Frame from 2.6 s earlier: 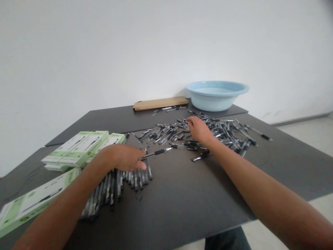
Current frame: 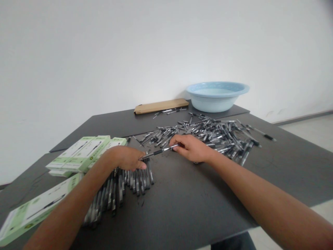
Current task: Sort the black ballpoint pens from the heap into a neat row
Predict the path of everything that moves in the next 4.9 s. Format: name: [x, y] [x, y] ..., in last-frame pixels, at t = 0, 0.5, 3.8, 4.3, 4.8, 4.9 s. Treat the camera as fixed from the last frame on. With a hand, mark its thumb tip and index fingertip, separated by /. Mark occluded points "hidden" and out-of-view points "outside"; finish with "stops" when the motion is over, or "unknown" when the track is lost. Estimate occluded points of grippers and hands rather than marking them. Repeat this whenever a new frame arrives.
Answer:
clear pen cap: [174, 146] [174, 147] [170, 150] stops
right hand: [175, 149]/[170, 148] [175, 150]/[170, 149] [171, 154]/[167, 152] stops

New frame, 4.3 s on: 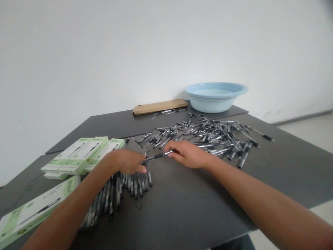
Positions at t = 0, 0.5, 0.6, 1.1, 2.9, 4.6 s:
black ballpoint pen: [155, 157] [154, 158] [155, 158] [154, 158] [154, 162] [156, 170]
right hand: [170, 156]/[165, 154] [170, 157]/[166, 155] [169, 157]/[166, 155] [169, 157]/[165, 156] [167, 162]/[164, 160] [165, 161]/[163, 159]

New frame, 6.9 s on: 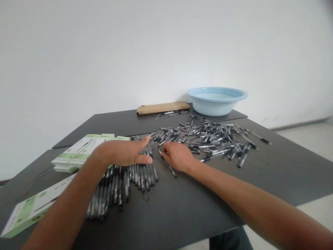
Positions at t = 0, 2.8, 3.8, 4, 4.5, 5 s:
clear pen cap: hidden hidden [180, 138] [177, 139] [173, 143] [174, 144]
left hand: [152, 160]/[148, 138] [154, 164]/[156, 146] [154, 165]/[156, 147] stops
right hand: [162, 154]/[164, 152] [197, 128]/[195, 128] [180, 133]/[182, 131] [175, 139]/[178, 137] [172, 146]/[176, 143] [173, 147]/[176, 144]

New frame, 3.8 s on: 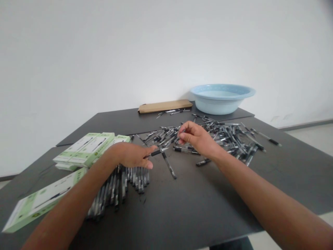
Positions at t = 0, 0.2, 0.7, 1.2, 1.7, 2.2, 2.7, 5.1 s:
black ballpoint pen: [153, 153] [152, 153] [153, 153] [153, 154] [155, 156] [152, 159] [152, 164] [157, 168]
clear pen cap: [180, 138] [175, 140] [171, 144] [171, 145] [167, 152] [167, 155] [167, 161] hidden
left hand: [152, 166]/[155, 147] [151, 166]/[154, 147] [152, 167]/[155, 149] [152, 167]/[155, 150] [153, 169]/[156, 151] [146, 169]/[153, 150] [144, 170]/[151, 154] [152, 173]/[153, 143]
right hand: [179, 133]/[181, 131] [173, 140]/[176, 138] [170, 147]/[174, 144] [170, 148]/[174, 145] [167, 155]/[167, 152] [164, 159]/[164, 156] [164, 164]/[164, 162] unknown

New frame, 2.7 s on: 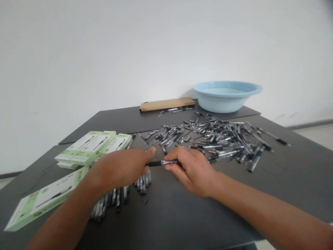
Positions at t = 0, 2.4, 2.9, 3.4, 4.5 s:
black ballpoint pen: [153, 164] [159, 168] stops
black ballpoint pen: hidden hidden hidden [149, 137] [154, 151]
left hand: [145, 170]/[153, 154] [154, 174]/[155, 142] [153, 176]/[155, 145] [151, 174]/[154, 141] [155, 162]/[159, 147]

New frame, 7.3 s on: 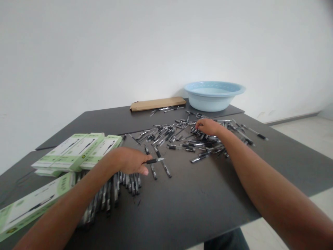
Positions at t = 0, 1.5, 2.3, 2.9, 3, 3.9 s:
right hand: [200, 127]/[196, 129] [198, 136]/[198, 136] [202, 131]/[200, 133] [180, 137]/[178, 135] [180, 138]/[179, 137] [184, 126]/[180, 122]

